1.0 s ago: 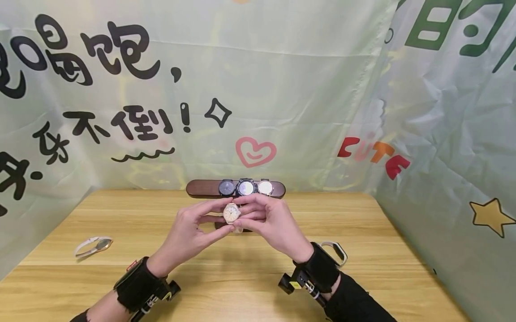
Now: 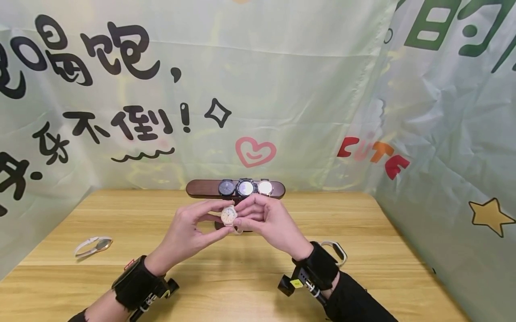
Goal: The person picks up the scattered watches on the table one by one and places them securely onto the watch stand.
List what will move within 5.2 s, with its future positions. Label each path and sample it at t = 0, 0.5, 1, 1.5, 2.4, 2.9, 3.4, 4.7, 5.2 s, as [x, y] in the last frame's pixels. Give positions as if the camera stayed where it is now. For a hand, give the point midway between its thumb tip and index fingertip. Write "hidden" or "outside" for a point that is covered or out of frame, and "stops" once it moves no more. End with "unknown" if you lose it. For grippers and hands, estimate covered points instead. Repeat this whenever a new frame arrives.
cream watch with rose-gold dial: [229, 216] [224, 215] [198, 208] [179, 201] [182, 187] [189, 187] [195, 187] [209, 188] [210, 189]
left hand: [236, 218] [230, 218] [204, 210] [184, 202] [189, 189] [194, 188] [200, 189] [215, 190] [217, 190]
right hand: [238, 218] [244, 214] [269, 195] [281, 190] stops

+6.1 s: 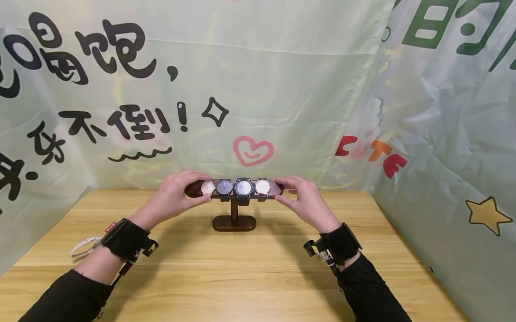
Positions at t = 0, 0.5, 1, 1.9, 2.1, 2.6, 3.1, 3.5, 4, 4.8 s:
small round watch with white strap: [86, 246] [86, 246] [86, 246] [86, 246] [96, 245] [96, 246] [110, 246] [129, 247] [157, 242] [186, 235]
left hand: [214, 191] [195, 190] [145, 198] [104, 238] [104, 241] [102, 243] [113, 238] [131, 238] [160, 236] [190, 226]
right hand: [280, 191] [278, 190] [269, 194] [245, 219] [243, 222] [241, 225] [241, 226] [240, 229] [239, 231] [236, 231]

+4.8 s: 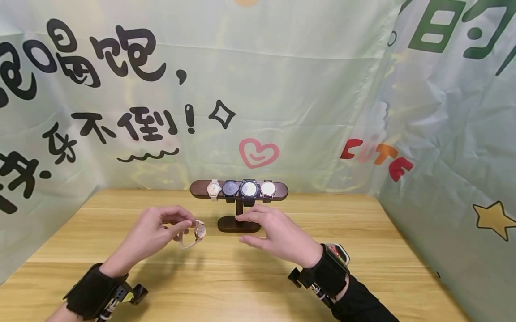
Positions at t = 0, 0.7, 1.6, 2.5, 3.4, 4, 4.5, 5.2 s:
small round watch with white strap: [198, 232] [220, 225] [237, 216] [245, 213] [276, 191] [294, 184] [295, 185] [286, 189]
left hand: [196, 225] [220, 217] [238, 208] [241, 204] [202, 185] stops
right hand: [241, 231] [235, 229] [237, 221] [245, 217] [276, 194] [295, 187] [296, 188] [288, 192]

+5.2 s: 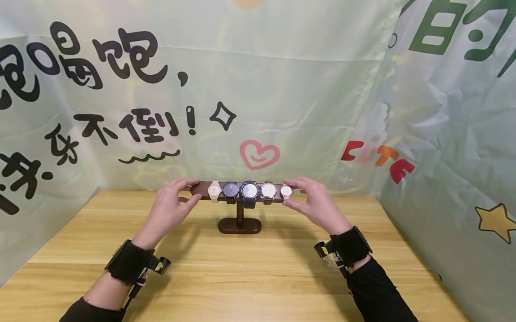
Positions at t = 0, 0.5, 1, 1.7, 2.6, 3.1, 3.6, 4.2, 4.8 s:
fitness band with black screen: [331, 262] [331, 262] [331, 262] [331, 262] [331, 262] [331, 262] [331, 262] [333, 255] [324, 255]
left hand: [202, 189] [202, 189] [202, 189] [202, 190] [202, 190] [203, 189] [208, 190] [225, 201] [237, 213]
right hand: [288, 193] [286, 193] [284, 193] [285, 193] [286, 194] [310, 210] [332, 244] [336, 260] [328, 260]

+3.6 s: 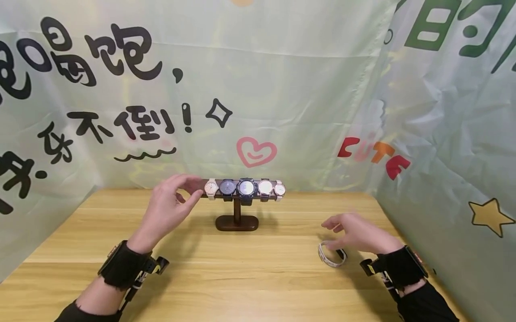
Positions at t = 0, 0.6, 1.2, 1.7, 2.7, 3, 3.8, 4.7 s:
fitness band with black screen: [332, 253] [328, 251] [320, 251] [307, 247] [267, 241] [258, 238] [251, 232] [249, 227]
left hand: [204, 188] [222, 199] [233, 211] [245, 223] [256, 241] [256, 241] [254, 235] [256, 230]
right hand: [328, 240] [332, 256] [325, 256] [312, 253] [274, 245] [265, 241] [259, 234] [253, 230]

